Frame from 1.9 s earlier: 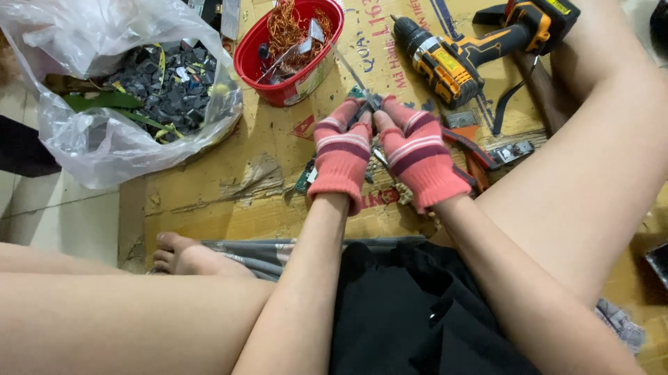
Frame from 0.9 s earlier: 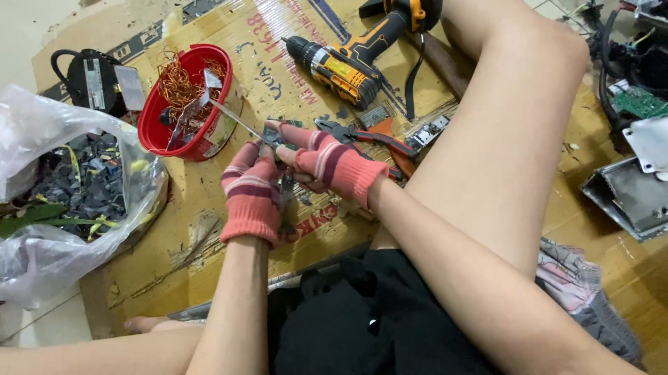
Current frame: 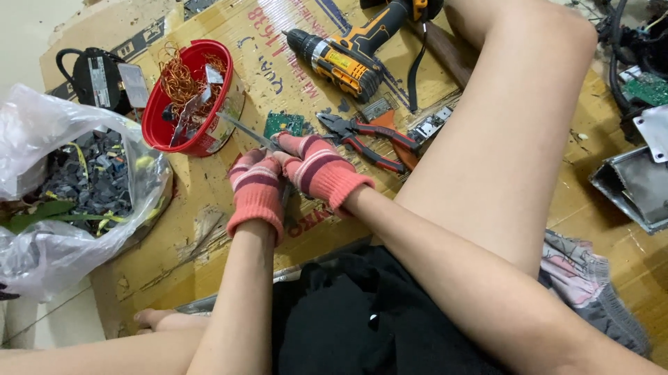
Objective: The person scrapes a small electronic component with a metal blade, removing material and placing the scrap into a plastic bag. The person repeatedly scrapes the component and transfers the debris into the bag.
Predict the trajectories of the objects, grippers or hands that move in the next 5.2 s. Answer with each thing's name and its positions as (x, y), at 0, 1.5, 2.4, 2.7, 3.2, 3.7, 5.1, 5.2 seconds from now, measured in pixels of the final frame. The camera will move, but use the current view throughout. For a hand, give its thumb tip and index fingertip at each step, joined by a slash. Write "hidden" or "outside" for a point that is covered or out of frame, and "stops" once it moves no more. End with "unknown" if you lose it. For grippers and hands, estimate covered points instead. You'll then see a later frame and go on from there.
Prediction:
small dark electronic component: (269, 152) (265, 140) (260, 157) (268, 156) (265, 148) (264, 155) (232, 155) (233, 153)
left hand: (277, 147)/(265, 138) (253, 139)/(260, 144) (259, 141)/(262, 144) (257, 142)/(258, 144) (248, 142)/(249, 144) (252, 151)/(251, 153) (256, 134)/(222, 145) (250, 134)/(228, 148)
right hand: (273, 156)/(274, 143) (271, 145)/(266, 134) (273, 159)/(269, 148) (279, 157)/(271, 146) (270, 158)/(271, 144) (269, 164)/(264, 152) (271, 142)/(277, 136) (268, 142)/(273, 135)

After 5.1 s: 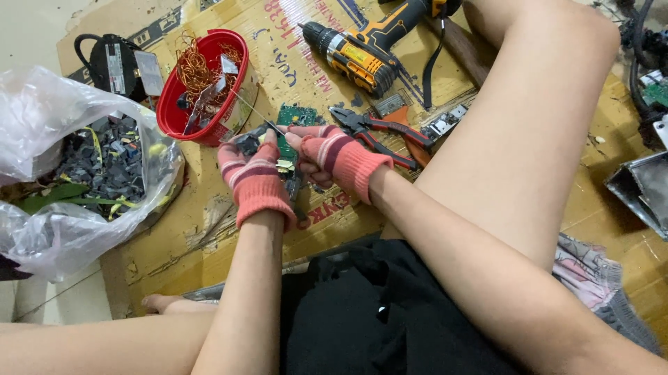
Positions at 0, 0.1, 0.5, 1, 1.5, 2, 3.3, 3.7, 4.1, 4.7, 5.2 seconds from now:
metal-bladed knife: (269, 123) (268, 121) (268, 127) (268, 138) (256, 139) (260, 134) (277, 125) (261, 136) (261, 135) (260, 131) (269, 126)
small dark electronic component: (248, 144) (250, 142) (269, 141) (276, 147) stops
left hand: (273, 123)/(239, 133) (267, 123)/(244, 137) (252, 132)/(254, 140) (262, 141)/(262, 138) (261, 139)/(260, 136) (263, 140)/(261, 136) (273, 141)/(269, 136) (270, 139)/(265, 135) stops
right hand: (288, 131)/(293, 127) (285, 130)/(290, 125) (286, 141)/(283, 121) (282, 152)/(278, 137) (279, 145)/(280, 127) (274, 149)/(274, 127) (291, 142)/(290, 131) (279, 145)/(276, 131) (276, 146)/(273, 125) (274, 147)/(274, 130) (287, 142)/(282, 128)

